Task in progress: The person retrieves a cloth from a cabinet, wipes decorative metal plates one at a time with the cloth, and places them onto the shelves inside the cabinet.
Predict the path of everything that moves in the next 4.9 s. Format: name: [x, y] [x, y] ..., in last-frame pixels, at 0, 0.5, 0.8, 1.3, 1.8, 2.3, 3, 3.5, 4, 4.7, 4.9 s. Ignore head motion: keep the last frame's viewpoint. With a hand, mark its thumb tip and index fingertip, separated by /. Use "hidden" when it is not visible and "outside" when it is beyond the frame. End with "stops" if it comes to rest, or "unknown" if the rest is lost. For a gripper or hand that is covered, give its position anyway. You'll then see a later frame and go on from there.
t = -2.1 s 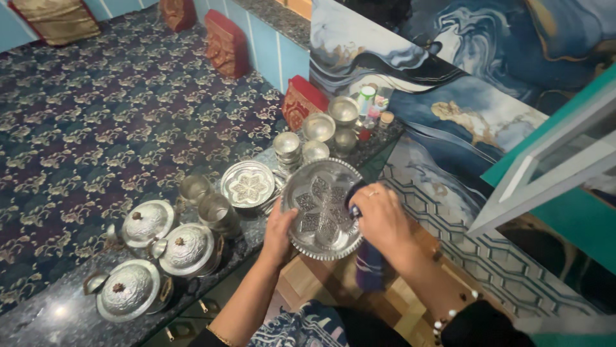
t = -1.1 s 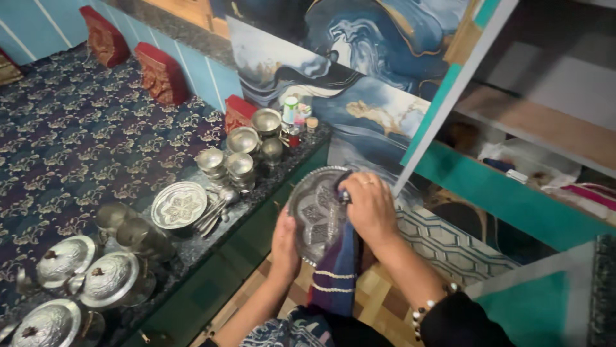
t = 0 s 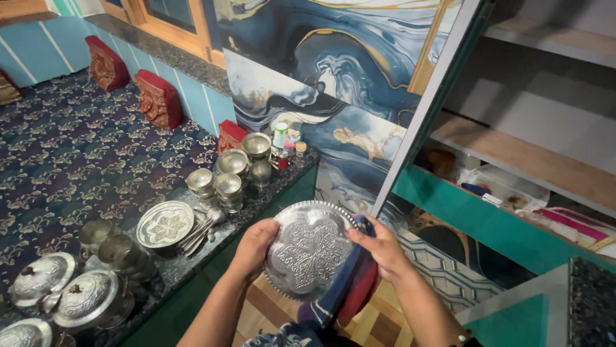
embossed silver plate: [311, 250] [320, 223] [316, 237] [302, 223] [317, 261] [309, 225] [315, 247] [324, 267] [307, 229] [307, 234] [308, 221]
blue and red striped cloth: [346, 280] [330, 242] [331, 262] [312, 244] [348, 265] [326, 278] [344, 266] [361, 255] [322, 233] [323, 275] [327, 273]
left hand: [275, 223]/[284, 231] [275, 215]/[286, 213] [286, 225]/[295, 235] [249, 219]/[266, 213] [291, 232]/[296, 244] [259, 223]/[275, 220] [290, 236]/[294, 229] [311, 259]/[313, 259] [268, 221]/[284, 220] [254, 218]/[275, 230] [254, 218]/[284, 233]
right hand: [353, 233]/[352, 220] [277, 284]/[274, 234] [328, 204]/[330, 179] [295, 282]/[296, 239] [329, 223]/[324, 213] [360, 221]/[350, 224] [343, 212]/[339, 209] [338, 221]/[338, 216] [298, 258]/[299, 230] [352, 228]/[348, 229] [343, 242]/[347, 235]

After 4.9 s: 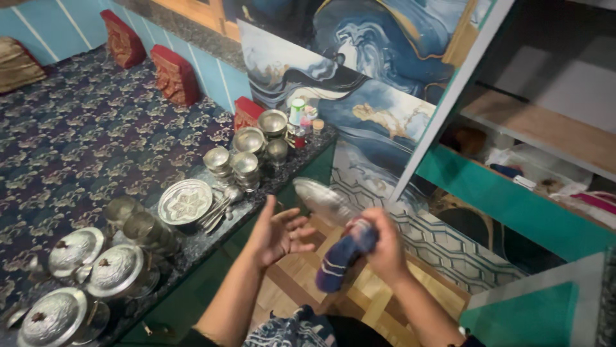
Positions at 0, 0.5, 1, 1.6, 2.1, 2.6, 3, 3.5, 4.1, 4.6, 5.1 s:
embossed silver plate: [325, 201] [325, 229] [343, 226] [341, 222] [339, 213] [342, 232] [335, 203] [373, 212] [462, 229] [523, 195] outside
blue and red striped cloth: [344, 254] [358, 254] [351, 277] [366, 269] [377, 245] [389, 262] [359, 230] [368, 278] [519, 325] [537, 284] outside
left hand: [270, 198]/[300, 213] [296, 219]/[302, 204] [302, 210]/[316, 199] [310, 212]/[319, 197] [298, 211]/[313, 205] [315, 209]/[325, 200] [300, 201]/[307, 189] [339, 213]/[342, 203] [409, 204]/[426, 201] [458, 178]/[465, 169] [527, 145]/[519, 123]
right hand: [361, 223]/[365, 216] [356, 226]/[351, 200] [333, 230]/[309, 210] [357, 207]/[346, 178] [351, 260]/[323, 245] [370, 221]/[357, 219] [372, 228]/[357, 222] [377, 259]/[361, 241] [515, 266]/[500, 264] [573, 233]/[561, 248] outside

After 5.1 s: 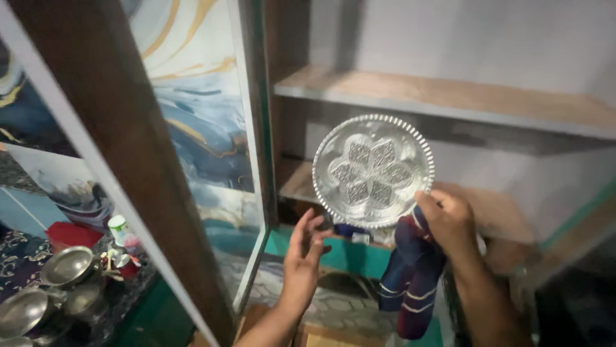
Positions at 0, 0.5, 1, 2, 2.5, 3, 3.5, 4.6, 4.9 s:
embossed silver plate: [372, 172] [388, 36] [372, 21] [345, 30] [347, 30] [347, 29] [347, 27] [343, 19] [343, 19]
blue and red striped cloth: [412, 275] [455, 127] [428, 130] [409, 124] [408, 123] [406, 121] [405, 122] [364, 188] [324, 269]
left hand: [319, 238]/[310, 213] [382, 149]/[373, 107] [359, 50]/[352, 21] [324, 50]/[321, 39] [326, 48]/[320, 38] [333, 45]/[329, 37] [333, 46]/[323, 37] [326, 170]/[336, 159] [299, 242]/[301, 236]
right hand: [419, 194]/[416, 212] [442, 47]/[437, 58] [404, 32]/[401, 45] [377, 43]/[373, 56] [375, 46]/[375, 60] [375, 45]/[376, 53] [374, 44]/[378, 54] [344, 152]/[350, 150] [298, 229]/[299, 231]

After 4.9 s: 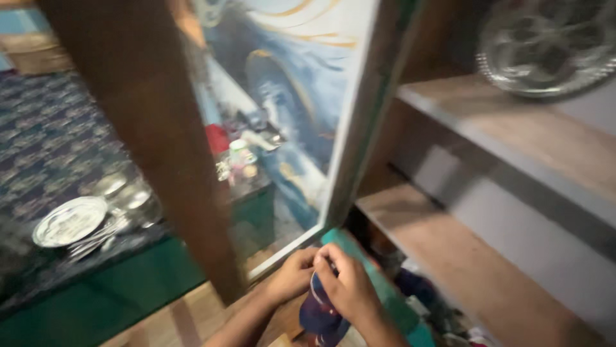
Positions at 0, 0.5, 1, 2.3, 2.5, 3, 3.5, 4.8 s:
blue and red striped cloth: [322, 310] outside [42, 311] [129, 239] [138, 239] [131, 237] [128, 240] [49, 255]
embossed silver plate: [70, 221] [70, 221] [70, 221] [70, 221] [79, 215] [73, 209] [66, 202] [20, 270]
left hand: [325, 263]/[332, 259] [140, 307]/[160, 306] [34, 269]/[49, 271] [86, 243]/[92, 248] [88, 244]/[93, 252] [84, 235]/[86, 240] [80, 221]/[74, 222] [32, 250]/[66, 255]
right hand: [314, 257]/[319, 258] [106, 296]/[118, 293] [34, 288]/[58, 243] [141, 223]/[144, 229] [145, 226]/[147, 231] [141, 222]/[143, 228] [144, 217]/[147, 222] [47, 282]/[25, 266]

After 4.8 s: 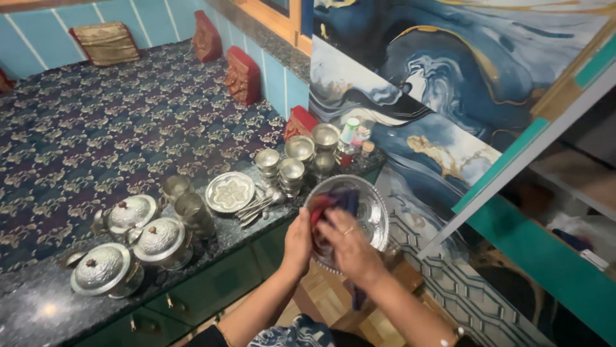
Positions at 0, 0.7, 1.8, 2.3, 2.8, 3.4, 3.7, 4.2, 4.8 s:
blue and red striped cloth: [337, 214] [362, 236] [326, 220] [353, 238] [322, 224] [345, 256] [332, 252] [296, 218] [332, 239]
embossed silver plate: [345, 224] [339, 230] [333, 256] [326, 251] [317, 216] [322, 218] [330, 228] [315, 211] [324, 260]
left hand: [303, 212]/[322, 217] [320, 236]/[328, 213] [322, 238]/[332, 229] [325, 243]/[330, 224] [280, 213]/[287, 195] [282, 213]/[292, 194] [286, 211]/[300, 197] [276, 212]/[282, 194] [296, 212]/[307, 216]
right hand: [336, 238]/[321, 223] [366, 198]/[379, 182] [330, 231]/[322, 214] [342, 219]/[339, 203] [313, 234]/[316, 211] [342, 197]/[353, 177] [316, 227]/[298, 209] [310, 241]/[290, 219] [326, 237]/[315, 235]

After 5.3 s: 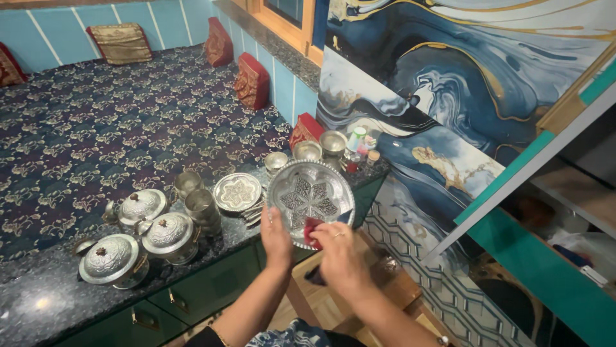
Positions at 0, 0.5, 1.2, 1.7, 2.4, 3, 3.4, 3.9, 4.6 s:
blue and red striped cloth: [316, 241] [344, 247] [343, 225] [325, 271] [319, 244] [346, 267] [357, 278] [347, 245] [322, 257]
embossed silver plate: [310, 203] [315, 241] [323, 240] [337, 224] [319, 209] [328, 212] [329, 225] [346, 225] [329, 250]
left hand: [276, 207]/[280, 194] [273, 208]/[295, 220] [295, 214]/[301, 222] [290, 215]/[304, 222] [282, 209]/[288, 200] [283, 205]/[282, 196] [289, 209]/[303, 209] [303, 212]/[319, 211] [305, 234]/[320, 240]
right hand: [327, 245]/[314, 233] [362, 267]/[344, 264] [350, 224]/[342, 223] [322, 241]/[309, 234] [314, 271]/[310, 245] [365, 225]/[366, 210] [382, 214]/[386, 199] [319, 229]/[317, 200] [319, 229]/[311, 209]

